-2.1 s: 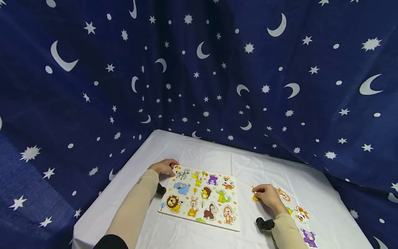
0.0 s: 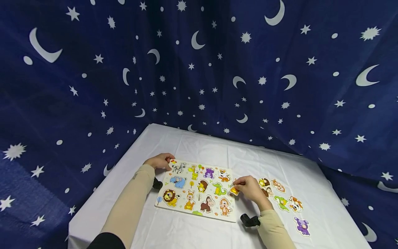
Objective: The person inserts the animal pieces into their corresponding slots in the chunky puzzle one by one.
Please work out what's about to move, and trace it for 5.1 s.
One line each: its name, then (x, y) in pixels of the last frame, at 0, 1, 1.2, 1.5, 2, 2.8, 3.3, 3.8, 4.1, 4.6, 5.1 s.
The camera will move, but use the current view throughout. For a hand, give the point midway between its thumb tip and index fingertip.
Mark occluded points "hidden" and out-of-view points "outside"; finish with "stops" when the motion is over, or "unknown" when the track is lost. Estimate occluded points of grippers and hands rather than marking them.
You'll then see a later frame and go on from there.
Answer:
orange kangaroo puzzle piece: (235, 190) (225, 192) (223, 193) (220, 194) (215, 196) (206, 199) (201, 199) (197, 200) (195, 200) (192, 202) (190, 204)
right hand: (240, 188) (230, 191) (228, 191) (225, 193) (219, 195) (209, 197) (206, 198) (200, 198) (199, 198) (195, 200) (193, 201)

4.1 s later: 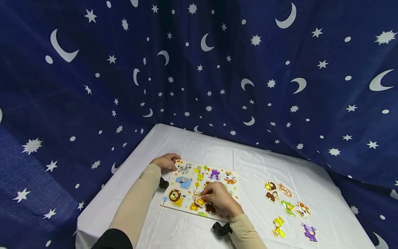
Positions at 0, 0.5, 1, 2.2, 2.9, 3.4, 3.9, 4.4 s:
right hand: (205, 199) (201, 201) (198, 202) (200, 202) (226, 191) (244, 190) (256, 190) (266, 193)

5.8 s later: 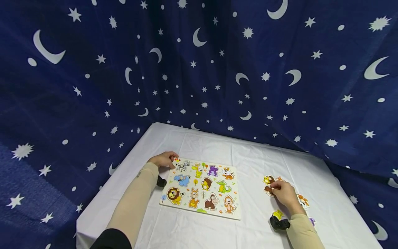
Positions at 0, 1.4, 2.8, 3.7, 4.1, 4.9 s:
brown gorilla puzzle piece: (269, 190) (264, 189) (253, 189) (240, 191) (236, 192) (227, 194)
right hand: (279, 191) (274, 191) (260, 193) (247, 194) (244, 194) (234, 197)

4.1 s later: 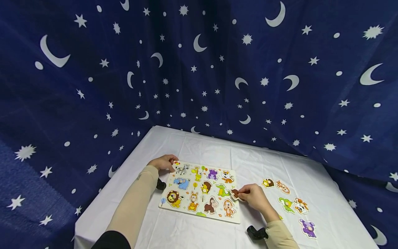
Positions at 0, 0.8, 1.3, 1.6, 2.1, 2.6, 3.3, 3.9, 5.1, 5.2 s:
brown gorilla puzzle piece: (236, 194) (227, 197) (222, 199) (220, 200) (216, 202) (212, 205) stops
right hand: (243, 197) (234, 200) (229, 200) (227, 201) (222, 203) (219, 204) (216, 206) (215, 206) (228, 203) (232, 203)

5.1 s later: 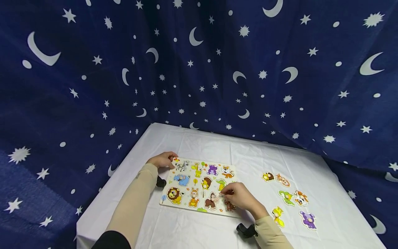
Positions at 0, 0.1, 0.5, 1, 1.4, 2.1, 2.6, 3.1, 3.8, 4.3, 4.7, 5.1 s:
yellow giraffe puzzle piece: (278, 216) (278, 216) (278, 216) (278, 216) (278, 216) (278, 220) (276, 221) (272, 219) (269, 216) stops
right hand: (228, 198) (232, 198) (251, 203) (278, 210) (282, 219) (281, 222) (278, 221) (277, 219) (274, 217) stops

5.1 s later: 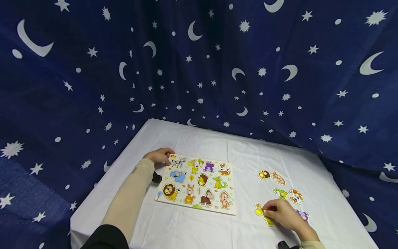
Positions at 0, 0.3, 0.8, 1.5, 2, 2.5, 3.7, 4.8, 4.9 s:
yellow giraffe puzzle piece: (264, 214) (262, 213) (258, 211) (252, 208) (248, 205) (242, 199) (231, 187) (219, 180) (218, 181)
right hand: (269, 216) (268, 216) (264, 213) (258, 210) (254, 206) (248, 200) (237, 187) (224, 180) (223, 180)

